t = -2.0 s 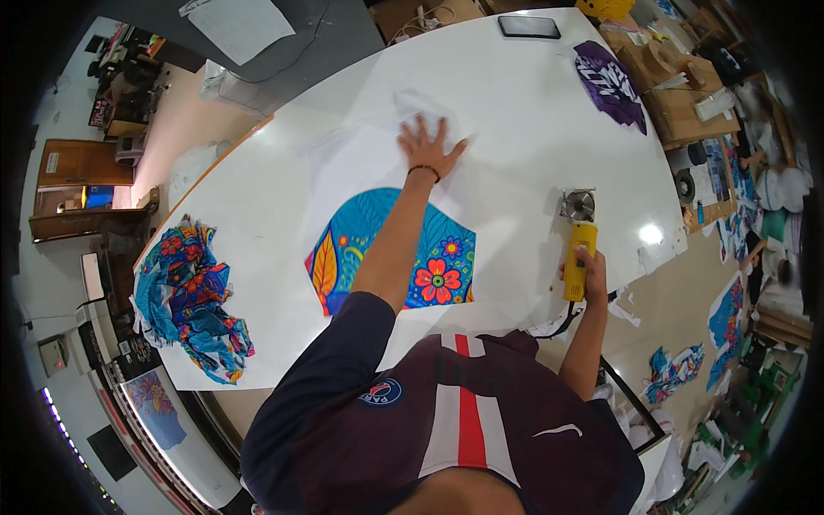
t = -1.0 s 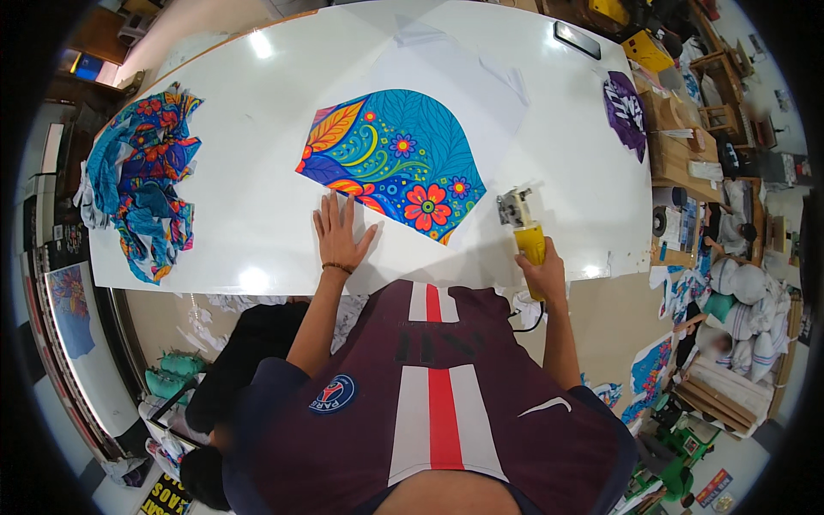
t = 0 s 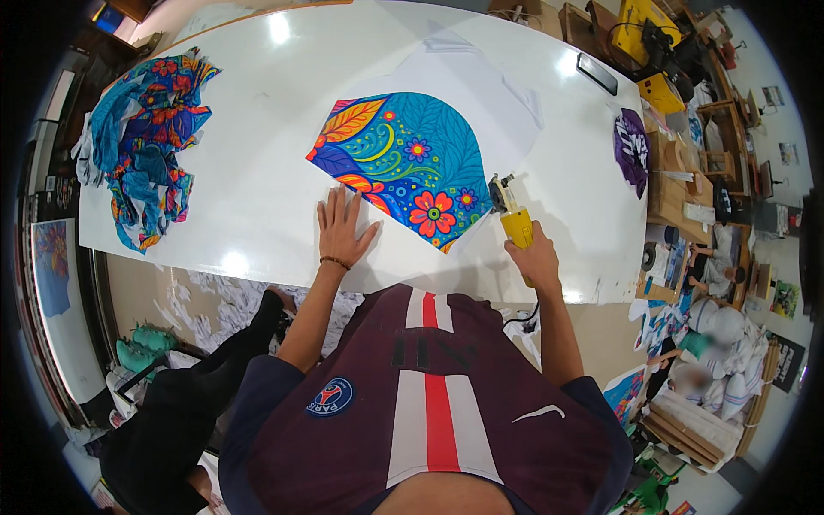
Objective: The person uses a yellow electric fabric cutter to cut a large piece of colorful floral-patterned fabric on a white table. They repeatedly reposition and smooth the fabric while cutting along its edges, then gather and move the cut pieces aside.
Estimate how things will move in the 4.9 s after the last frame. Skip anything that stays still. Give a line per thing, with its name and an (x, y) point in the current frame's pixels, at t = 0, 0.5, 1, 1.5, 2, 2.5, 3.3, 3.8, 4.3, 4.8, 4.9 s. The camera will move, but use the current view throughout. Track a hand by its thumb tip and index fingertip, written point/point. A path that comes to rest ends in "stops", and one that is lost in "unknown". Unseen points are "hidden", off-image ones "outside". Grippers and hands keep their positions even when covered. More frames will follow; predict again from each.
yellow electric fabric cutter: (514, 219) (511, 182) (504, 139) (487, 111) (448, 85) (413, 83) (464, 74) (553, 306) (538, 293) (506, 265) (508, 260)
small floral sleeve fabric piece: (404, 166) (403, 167) (401, 166) (404, 166) (404, 165) (404, 162) (412, 173) (450, 190) (451, 185) (393, 191) (394, 192)
white fabric offcut: (479, 80) (479, 80) (479, 80) (479, 80) (479, 80) (479, 80) (504, 91) (532, 316) (507, 315) hidden hidden
right hand: (509, 244)/(529, 234) (507, 208)/(527, 194) (507, 164)/(521, 146) (500, 130)/(502, 102) (470, 98)/(462, 76) (436, 92)/(425, 73) (465, 97)/(471, 87) (543, 310)/(548, 307) (525, 304)/(533, 300) (496, 286)/(519, 280) (497, 282)/(520, 276)

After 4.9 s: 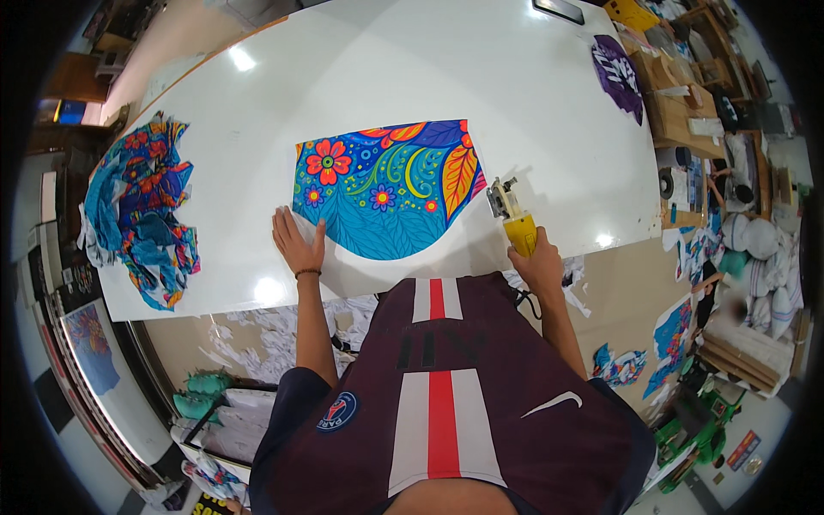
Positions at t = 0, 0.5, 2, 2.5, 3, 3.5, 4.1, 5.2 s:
yellow electric fabric cutter: (518, 225) (512, 204) (517, 185) (532, 247) (496, 239) (495, 214) (482, 197) (493, 157)
small floral sleeve fabric piece: (386, 187) (391, 186) (305, 202) (397, 172) (364, 188) (368, 186) hidden (376, 174)
left hand: (323, 223)/(286, 207) (324, 221)/(288, 207) (270, 163)/(238, 166) (398, 204)/(383, 168) (309, 239)/(277, 218) (310, 243)/(274, 226) unknown
right hand: (511, 250)/(534, 239) (510, 230)/(532, 218) (517, 205)/(531, 193) (531, 273)/(543, 260) (496, 262)/(517, 246) (499, 239)/(518, 219) (491, 221)/(510, 204) (497, 169)/(501, 165)

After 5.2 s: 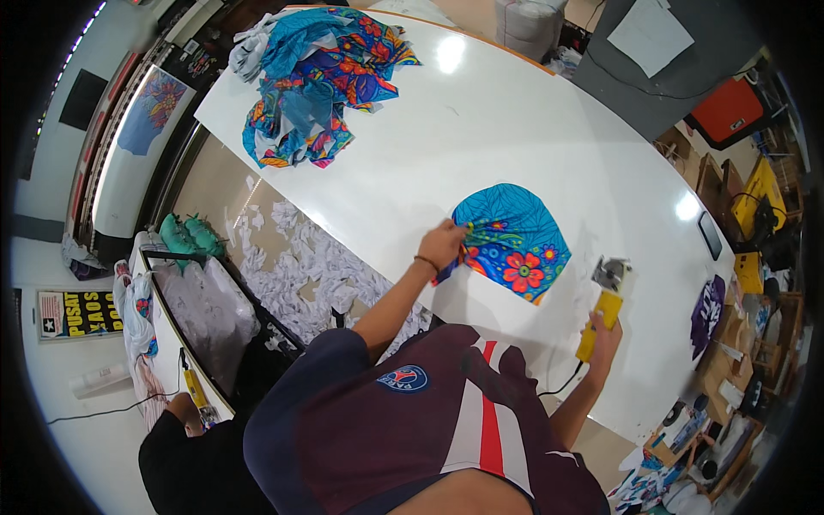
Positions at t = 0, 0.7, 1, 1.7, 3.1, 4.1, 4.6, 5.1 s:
yellow electric fabric cutter: (605, 305) (615, 364) (625, 360) (647, 341) (694, 332) stops
small floral sleeve fabric piece: (510, 239) (288, 126) (288, 126) (288, 126) (288, 126) hidden hidden hidden
left hand: (460, 234)/(461, 227) (387, 121)/(358, 106) (466, 127)/(435, 104) (521, 417)/(534, 411) (485, 259)/(484, 243) (583, 474)/(629, 474) (622, 441)/(637, 428) (540, 395)/(533, 375)
right hand: (595, 314)/(598, 313) (611, 368)/(609, 370) (617, 364)/(614, 367) (638, 346)/(631, 348) (588, 309)/(595, 308) (537, 418)/(541, 413) (516, 457)/(514, 454) (492, 447)/(485, 446)

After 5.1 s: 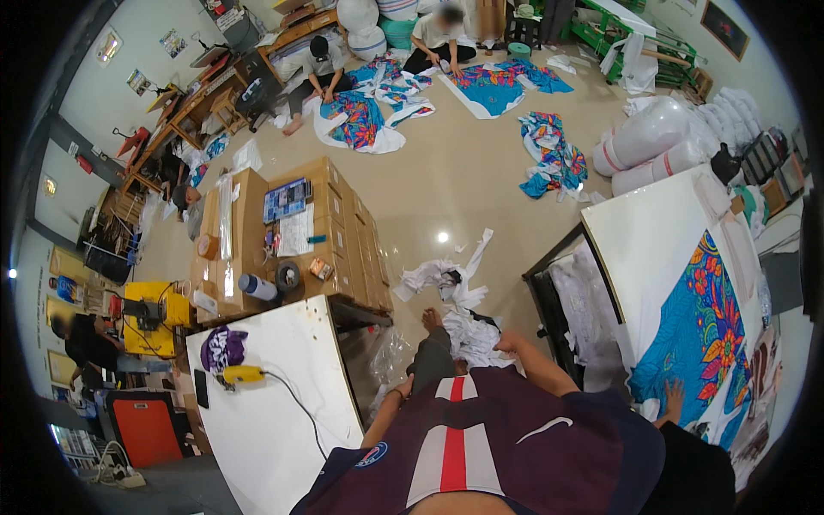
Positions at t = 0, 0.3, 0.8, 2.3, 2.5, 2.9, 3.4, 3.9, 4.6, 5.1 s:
large floral printed fabric sheet: (408, 100) (408, 100) (408, 100) (408, 100) (408, 100) (408, 100) (408, 100) (403, 113) (410, 84) (428, 117)
left hand: (411, 375)/(409, 387) (415, 365)/(410, 376) (402, 253)/(398, 257) (396, 208)/(392, 221) (386, 159)/(383, 168) (370, 93)/(370, 99) (377, 144)/(378, 154) (405, 116)/(409, 124) (429, 106)/(436, 117) (438, 122)/(445, 133)
right hand: (486, 348)/(493, 348) (502, 344)/(504, 337) (462, 252)/(465, 254) (480, 165)/(482, 170) (489, 158)/(493, 165) (432, 106)/(435, 110) (424, 111)/(427, 115) (408, 119)/(409, 119) (400, 67)/(401, 71) (425, 110)/(428, 113)

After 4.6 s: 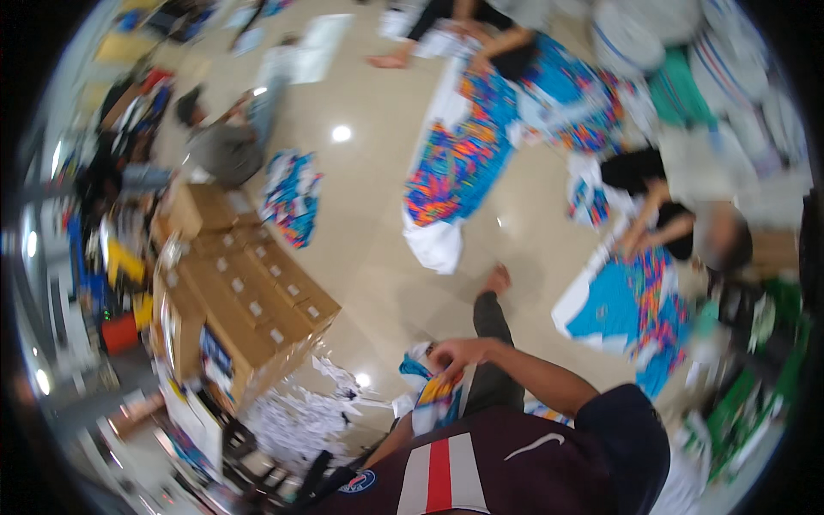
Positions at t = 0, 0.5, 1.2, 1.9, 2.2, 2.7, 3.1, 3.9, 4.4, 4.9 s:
large floral printed fabric sheet: (435, 386) (425, 389) (373, 398) (342, 414) (316, 435) (281, 461) (277, 483) (218, 463) (202, 453) (185, 453)
left hand: (442, 386)/(443, 386) (406, 418)/(415, 410) (397, 429)/(402, 425) (338, 418)/(355, 413) (305, 435)/(320, 426) (276, 469)/(275, 462) (279, 490)/(282, 488) (234, 485)/(234, 482) (211, 482)/(212, 480) (179, 478)/(178, 478)
right hand: (443, 384)/(445, 376) (449, 367)/(458, 360) (358, 384)/(363, 379) (319, 381)/(327, 375) (300, 412)/(306, 405) (299, 449)/(296, 449) (268, 466)/(273, 468) (178, 422)/(179, 422) (161, 403)/(162, 400) (153, 392)/(151, 385)

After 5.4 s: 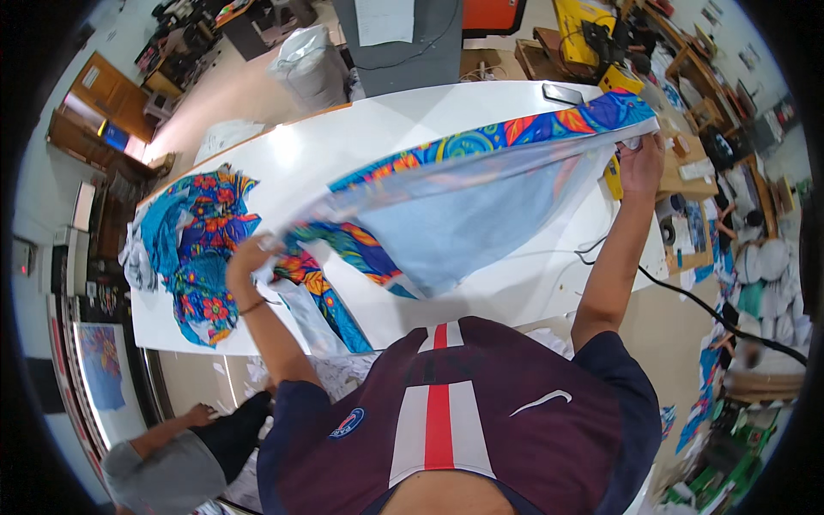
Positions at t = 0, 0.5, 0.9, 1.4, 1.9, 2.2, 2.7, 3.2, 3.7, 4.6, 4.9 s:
large floral printed fabric sheet: (451, 206) (511, 246) (511, 208) (443, 109) (423, 141) (402, 161) (397, 175) (406, 161) (407, 168) (409, 195) (417, 185)
left hand: (284, 246)/(272, 229) (446, 252)/(447, 222) (268, 151)/(262, 147) (118, 88)/(123, 75) (118, 230)/(114, 212) (213, 257)/(212, 246) (342, 249)/(340, 243) (396, 259)/(386, 237) (386, 267)/(381, 259) unknown
right hand: (640, 127)/(641, 111) (724, 186)/(728, 166) (761, 199)/(756, 178) (708, 94)/(706, 80) (667, 193)/(667, 177) (601, 205)/(596, 193) (545, 212)/(546, 205) (532, 189)/(531, 167) (557, 213)/(559, 208) (563, 260)/(569, 247) (577, 265)/(578, 253)

